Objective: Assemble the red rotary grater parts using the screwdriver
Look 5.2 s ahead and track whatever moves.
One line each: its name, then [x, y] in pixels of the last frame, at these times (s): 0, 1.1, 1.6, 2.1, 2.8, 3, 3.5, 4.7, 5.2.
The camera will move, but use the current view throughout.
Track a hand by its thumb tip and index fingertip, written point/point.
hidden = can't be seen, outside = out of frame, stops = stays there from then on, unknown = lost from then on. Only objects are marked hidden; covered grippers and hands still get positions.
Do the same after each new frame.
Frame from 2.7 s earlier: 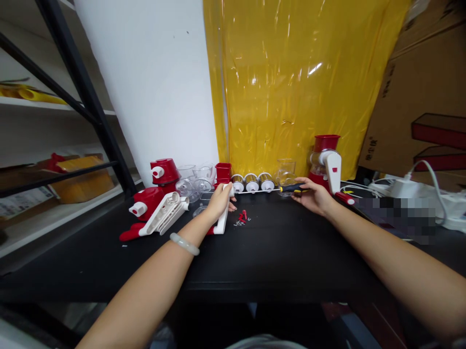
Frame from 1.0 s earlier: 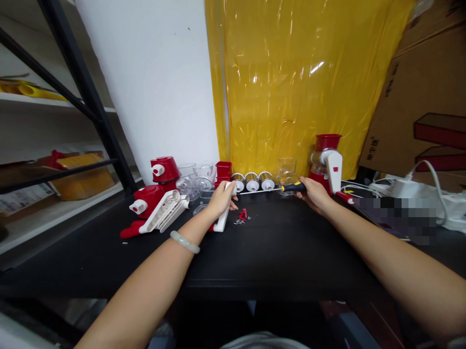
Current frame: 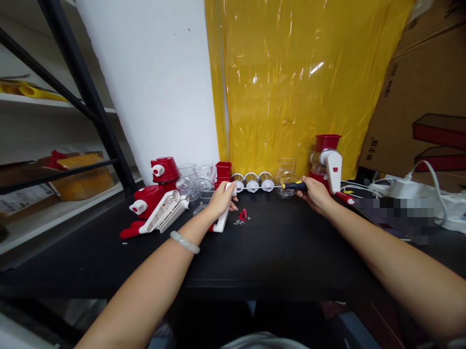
black and yellow screwdriver: [288, 186] [284, 192] [270, 201] [288, 206] stops
left hand: [236, 182]/[235, 188] [237, 183]/[236, 188] [239, 185]/[238, 190] [245, 188]/[243, 192] [247, 190]/[246, 194] [248, 191]/[246, 195] [250, 191]/[247, 195] [243, 185]/[249, 200] [245, 185]/[245, 189]
right hand: [299, 176]/[300, 183] [289, 185]/[293, 188] [271, 197]/[270, 194] [247, 196]/[246, 203] [248, 201]/[250, 204] [248, 202]/[250, 204] [248, 204]/[250, 204] [248, 202]/[248, 203] [251, 194]/[252, 198]

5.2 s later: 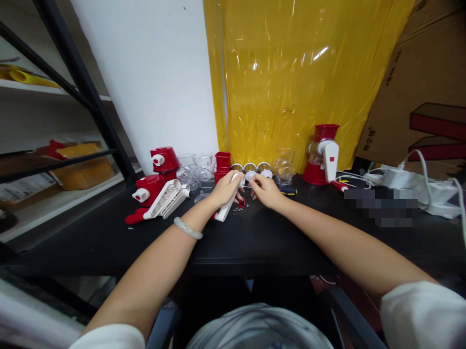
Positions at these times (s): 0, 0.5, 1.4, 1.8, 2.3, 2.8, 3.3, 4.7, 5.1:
right hand: [249, 182]/[249, 186] [246, 184]/[248, 190] [247, 186]/[247, 186] [247, 190]/[247, 190] [247, 204]/[247, 204] [249, 204]/[248, 204] [249, 205]/[247, 205] [254, 207]/[250, 205] [253, 191]/[254, 191]

